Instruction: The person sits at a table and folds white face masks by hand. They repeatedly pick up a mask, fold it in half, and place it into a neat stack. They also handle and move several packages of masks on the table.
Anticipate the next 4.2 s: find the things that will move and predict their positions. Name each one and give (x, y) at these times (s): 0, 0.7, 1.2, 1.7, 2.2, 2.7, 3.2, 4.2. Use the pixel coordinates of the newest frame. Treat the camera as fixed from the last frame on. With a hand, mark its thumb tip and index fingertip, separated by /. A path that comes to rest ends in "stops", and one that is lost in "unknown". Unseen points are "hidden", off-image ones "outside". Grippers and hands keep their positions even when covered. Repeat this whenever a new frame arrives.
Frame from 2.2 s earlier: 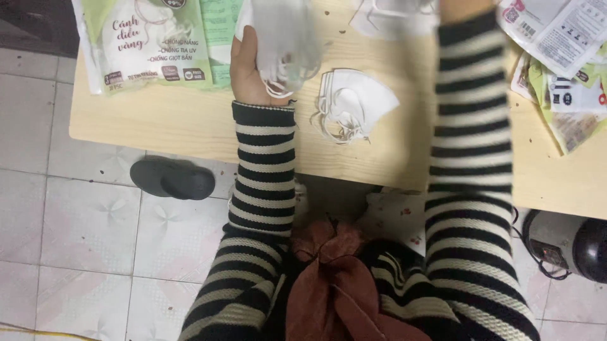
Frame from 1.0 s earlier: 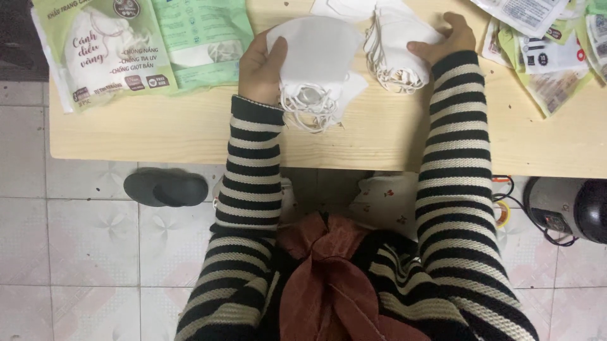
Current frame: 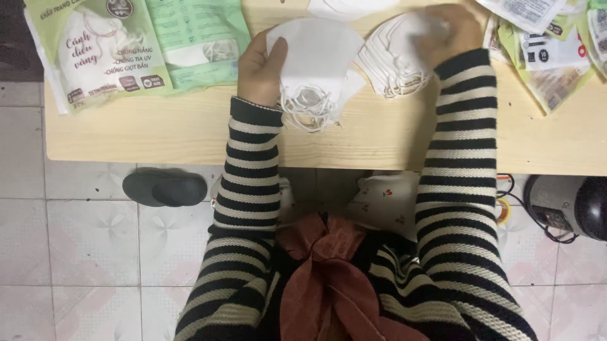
stack of white face masks: (315, 66) (314, 67) (314, 68) (314, 68) (316, 75) (308, 62) (307, 62) (328, 79)
white face mask: hidden hidden (406, 42) (417, 23) (332, 51) hidden hidden hidden
white face mask: hidden hidden hidden hidden hidden hidden (403, 45) (345, 74)
left hand: (283, 41)/(289, 25) (283, 43)/(288, 28) (283, 41)/(289, 27) (284, 43)/(288, 26) (292, 41)/(300, 22) (277, 38)/(278, 21) (277, 39)/(279, 23) (314, 53)/(320, 38)
right hand: (409, 36)/(425, 13) (389, 44)/(407, 22) (409, 39)/(409, 16) outside (370, 33)/(361, 17) (389, 39)/(401, 24) (421, 28)/(417, 34) (337, 60)/(343, 48)

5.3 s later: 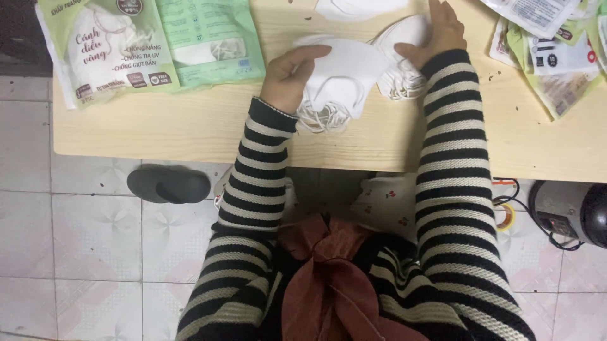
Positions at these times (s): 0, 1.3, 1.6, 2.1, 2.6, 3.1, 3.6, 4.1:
white face mask: (403, 45) hidden (349, 60) hidden hidden hidden hidden hidden
white face mask: hidden hidden hidden (409, 45) (415, 41) (415, 48) (414, 21) (345, 52)
left hand: (310, 62)/(325, 50) (316, 46)/(325, 42) (316, 47)/(323, 39) (317, 56)/(325, 65) (316, 58)/(322, 66) (315, 61)/(320, 63) (300, 47)/(312, 46) (301, 43)/(316, 32)

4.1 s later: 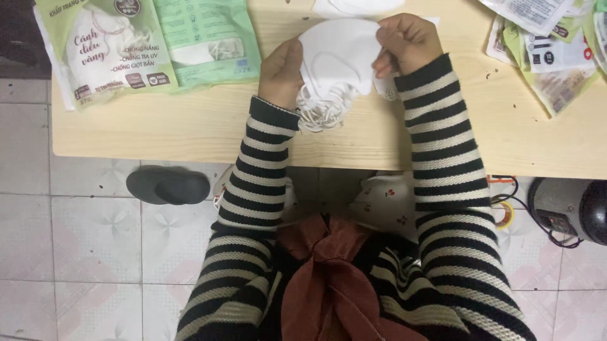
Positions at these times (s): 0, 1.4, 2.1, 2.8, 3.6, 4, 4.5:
white face mask: hidden (400, 48) (347, 60) hidden hidden hidden hidden
white face mask: hidden hidden hidden hidden (401, 51) (415, 25) (374, 45)
left hand: (297, 43)/(311, 33) (301, 51)/(314, 42) (300, 47)/(316, 43) (307, 53)/(319, 39) (305, 67)/(324, 62) (309, 70)/(323, 63) (316, 51)/(328, 52)
right hand: (375, 29)/(376, 32) (429, 21)/(429, 20) (375, 27)/(379, 31) (399, 25)/(401, 21) (420, 32)/(425, 20) outside (394, 20)/(400, 20)

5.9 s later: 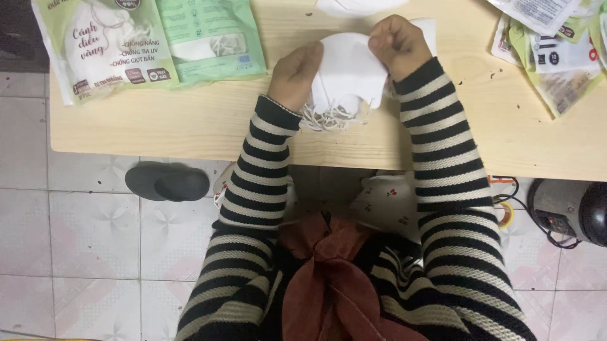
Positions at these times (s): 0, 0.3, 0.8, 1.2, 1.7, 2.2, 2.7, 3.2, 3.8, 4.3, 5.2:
stack of white face masks: (337, 87) (338, 82) (338, 85) (338, 87) (338, 86) (338, 87) (338, 82) (338, 81) (333, 71) (333, 74) (332, 78)
white face mask: hidden hidden (400, 49) (400, 49) (403, 51) (402, 31) (342, 65) hidden hidden hidden hidden
white face mask: hidden hidden hidden hidden hidden hidden hidden (397, 48) (422, 26) (390, 53) (359, 45)
left hand: (318, 47)/(331, 42) (318, 60)/(322, 46) (314, 69)/(327, 64) (314, 72)/(327, 65) (314, 72)/(327, 65) (323, 49)/(323, 75) (315, 55)/(328, 51) (313, 56)/(320, 57) (301, 42)/(312, 31) (308, 44)/(319, 36) (311, 46)/(325, 38)
right hand: (370, 38)/(373, 40) (394, 28)/(402, 27) (395, 52)/(424, 15) (396, 52)/(432, 7) (424, 33)/(438, 21) outside/(429, 3) (393, 30)/(390, 35) (390, 47)/(418, 11) outside (406, 17)/(415, 16) (388, 16)/(393, 20)

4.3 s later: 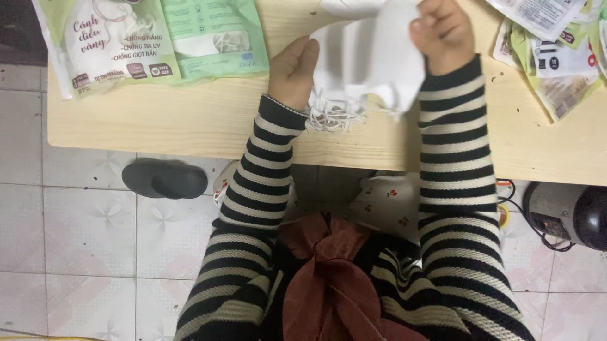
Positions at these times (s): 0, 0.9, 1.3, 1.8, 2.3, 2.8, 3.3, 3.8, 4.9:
stack of white face masks: (337, 74) (333, 79) (341, 79) (334, 76) (340, 81) (350, 88) (345, 88) (341, 88) (376, 19)
white face mask: (394, 55) (364, 46) (350, 65) hidden hidden hidden hidden hidden hidden
white face mask: (394, 69) (394, 69) (397, 63) (399, 60) (404, 52) (358, 78) (350, 77) (347, 74) (313, 45)
left hand: (313, 43)/(324, 35) (316, 46)/(330, 38) (316, 41)/(332, 49) (308, 44)/(318, 32) (310, 62)/(319, 29) (339, 54)/(343, 49) (331, 46)/(347, 60) (324, 56)/(336, 46) (281, 35)/(289, 27)
right hand: (411, 19)/(420, 19) (394, 17)/(399, 22) (366, 38)/(376, 40) (398, 43)/(413, 25) (415, 32)/(423, 29) (362, 60)/(356, 46) (353, 52)/(354, 49) (375, 27)/(370, 30) (400, 19)/outside

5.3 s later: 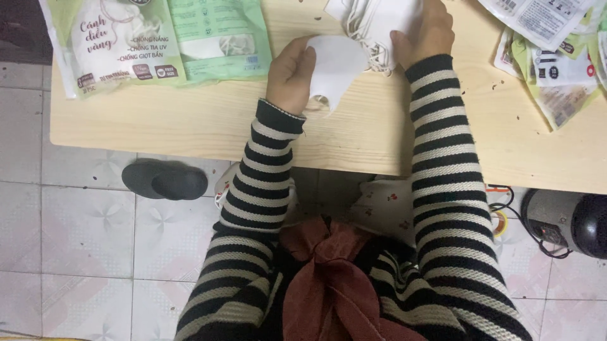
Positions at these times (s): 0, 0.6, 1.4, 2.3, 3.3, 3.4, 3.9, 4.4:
white face mask: (334, 68) (332, 68) (319, 52) (331, 86) (333, 71) (333, 71) (332, 72) (329, 68)
white face mask: hidden (388, 29) (386, 37) (352, 81) (337, 67) (337, 67) (335, 68) (331, 66)
left hand: (310, 49)/(322, 38) (310, 49)/(323, 40) (302, 45)/(313, 33) (323, 54)/(334, 45) (313, 49)/(329, 41) (312, 49)/(327, 40) stops
right hand: (395, 30)/outside (411, 26)/(409, 14) (404, 5)/outside (353, 47)/(356, 57) (391, 35)/(414, 12) (391, 34)/(419, 11) (398, 36)/(407, 34) (407, 15)/(409, 10)

